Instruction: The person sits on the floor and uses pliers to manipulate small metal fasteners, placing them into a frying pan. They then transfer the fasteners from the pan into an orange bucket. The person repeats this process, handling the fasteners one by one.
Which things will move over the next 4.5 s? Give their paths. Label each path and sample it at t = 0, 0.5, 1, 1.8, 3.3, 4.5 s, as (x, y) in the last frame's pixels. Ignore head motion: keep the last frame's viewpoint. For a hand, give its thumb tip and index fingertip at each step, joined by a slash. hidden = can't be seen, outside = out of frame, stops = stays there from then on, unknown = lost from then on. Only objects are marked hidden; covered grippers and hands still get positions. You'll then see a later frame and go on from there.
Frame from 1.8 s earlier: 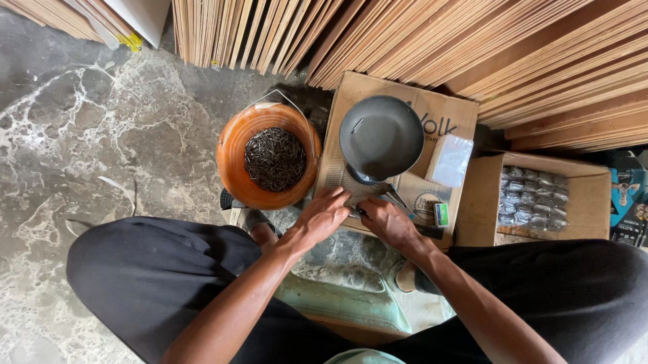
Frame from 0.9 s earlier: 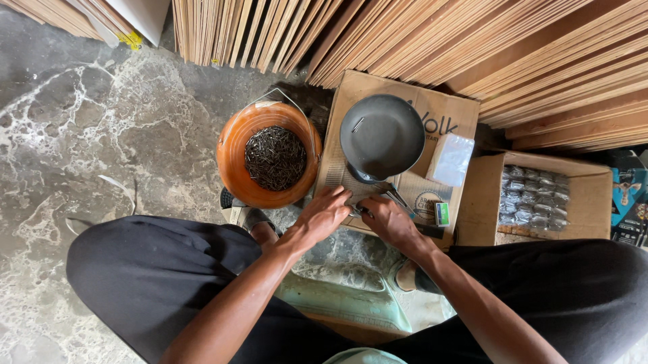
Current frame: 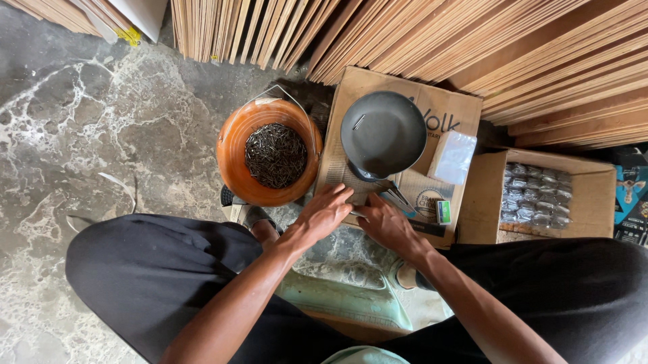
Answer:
single metal nail: (358, 121) (358, 121) (358, 121) (358, 121) (358, 121) (355, 152)
right hand: (353, 219)/(354, 215) (348, 230)/(346, 227) (352, 236)/(359, 225) (357, 208)/(362, 207) (366, 205)/(373, 198) (375, 166)/(374, 157)

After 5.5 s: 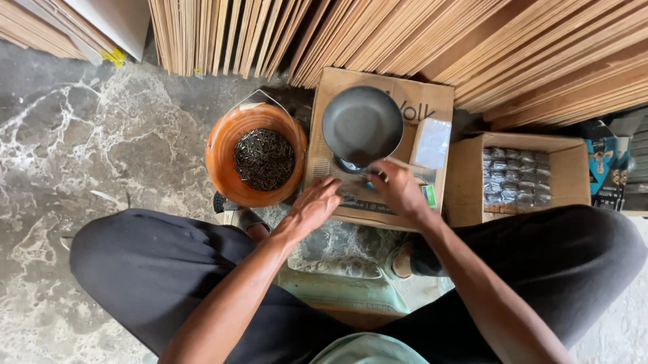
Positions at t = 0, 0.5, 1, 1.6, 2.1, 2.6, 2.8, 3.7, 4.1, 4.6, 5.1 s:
small clear plastic bag of nails: (343, 197) (344, 199) (346, 201) (355, 201) (353, 198) (353, 200) (350, 205) (362, 208) (362, 207) (362, 196) (365, 191)
left hand: (336, 203)/(339, 197) (333, 202)/(330, 207) (332, 204)/(332, 206) (345, 200)/(342, 204) (345, 203)/(342, 201) (347, 207)/(341, 198) (344, 214)/(336, 213) (347, 198)/(350, 209) (351, 195)/(351, 209) (354, 201)/(357, 193) (365, 196)/(363, 191)
right hand: (370, 176)/(367, 170) (352, 203)/(345, 196) (352, 207)/(351, 201) (363, 205)/(360, 199) (356, 199)/(359, 202) (361, 195)/(366, 185) (359, 201)/(363, 206) (372, 203)/(371, 212) (373, 202)/(376, 198) (363, 207)/(369, 192) (371, 196)/(373, 187)

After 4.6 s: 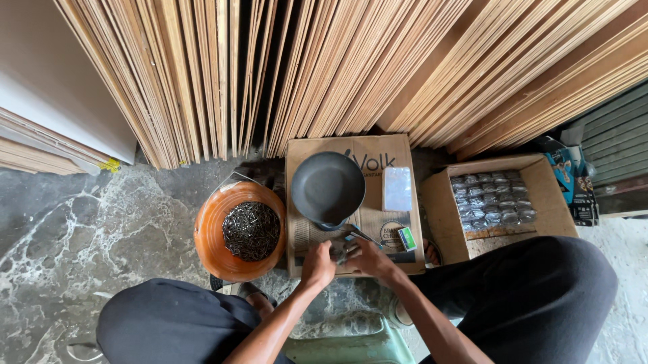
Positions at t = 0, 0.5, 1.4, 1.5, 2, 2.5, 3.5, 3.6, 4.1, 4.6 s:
right hand: (341, 265)/(347, 248) (347, 252)/(349, 242) (347, 252)/(345, 250) (348, 250)/(345, 248) (341, 248)/(345, 247) (345, 254)/(347, 249) (346, 256)/(346, 250) (350, 259)/(349, 249) (350, 252)/(348, 248) (351, 248)/(349, 245)

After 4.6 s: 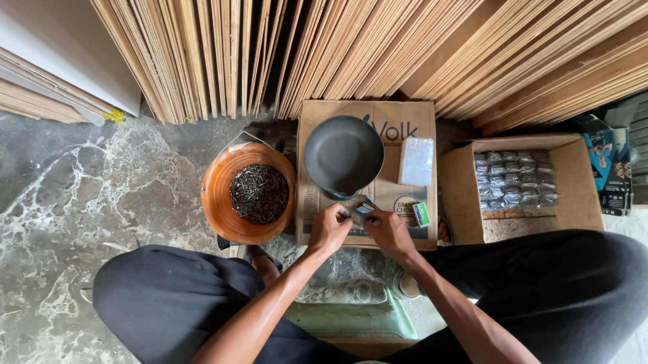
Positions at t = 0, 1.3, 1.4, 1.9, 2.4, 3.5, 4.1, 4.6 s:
left hand: (351, 221)/(352, 218) (346, 223)/(356, 216) (344, 223)/(355, 216) (346, 229)/(354, 212) (343, 235)/(348, 212) (354, 231)/(349, 229) (351, 226)/(355, 225) (348, 217)/(352, 218)

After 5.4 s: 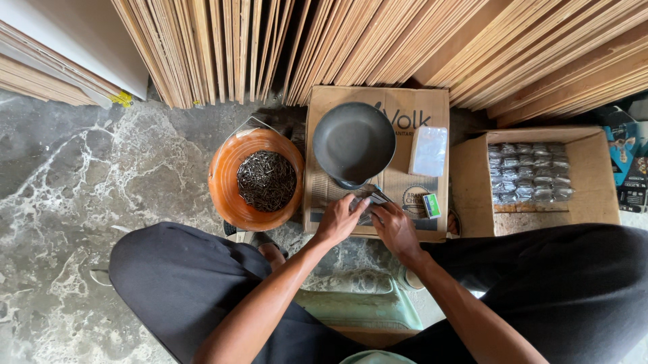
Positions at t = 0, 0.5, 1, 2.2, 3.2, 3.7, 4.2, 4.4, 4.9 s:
left hand: (366, 201)/(358, 211) (359, 215)/(360, 212) (363, 198)/(358, 205) (364, 216)/(365, 208) (355, 216)/(361, 214) (356, 221)/(364, 212) (359, 225)/(364, 214) (355, 221)/(363, 217) (354, 221)/(362, 216)

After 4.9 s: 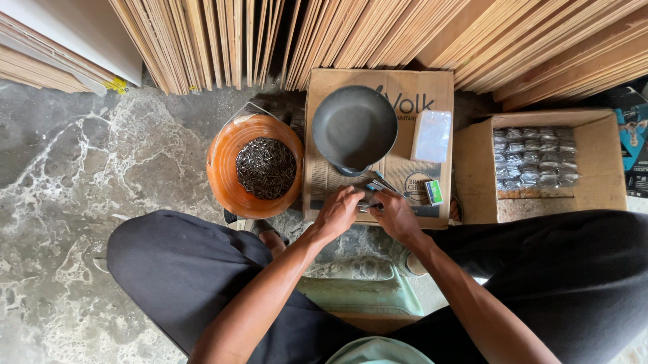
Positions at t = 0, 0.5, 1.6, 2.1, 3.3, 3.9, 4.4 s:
left hand: (353, 208)/(362, 202) (353, 207)/(364, 201) (354, 202)/(360, 201) (354, 206)/(359, 204) (362, 201)/(359, 200) (372, 209)/(365, 202) (364, 212)/(362, 198)
right hand: (369, 208)/(370, 204) (369, 208)/(375, 202) (369, 208)/(369, 204) (369, 208)/(369, 205) (366, 204)/(369, 199) (371, 207)/(369, 187) (370, 206)/(370, 198)

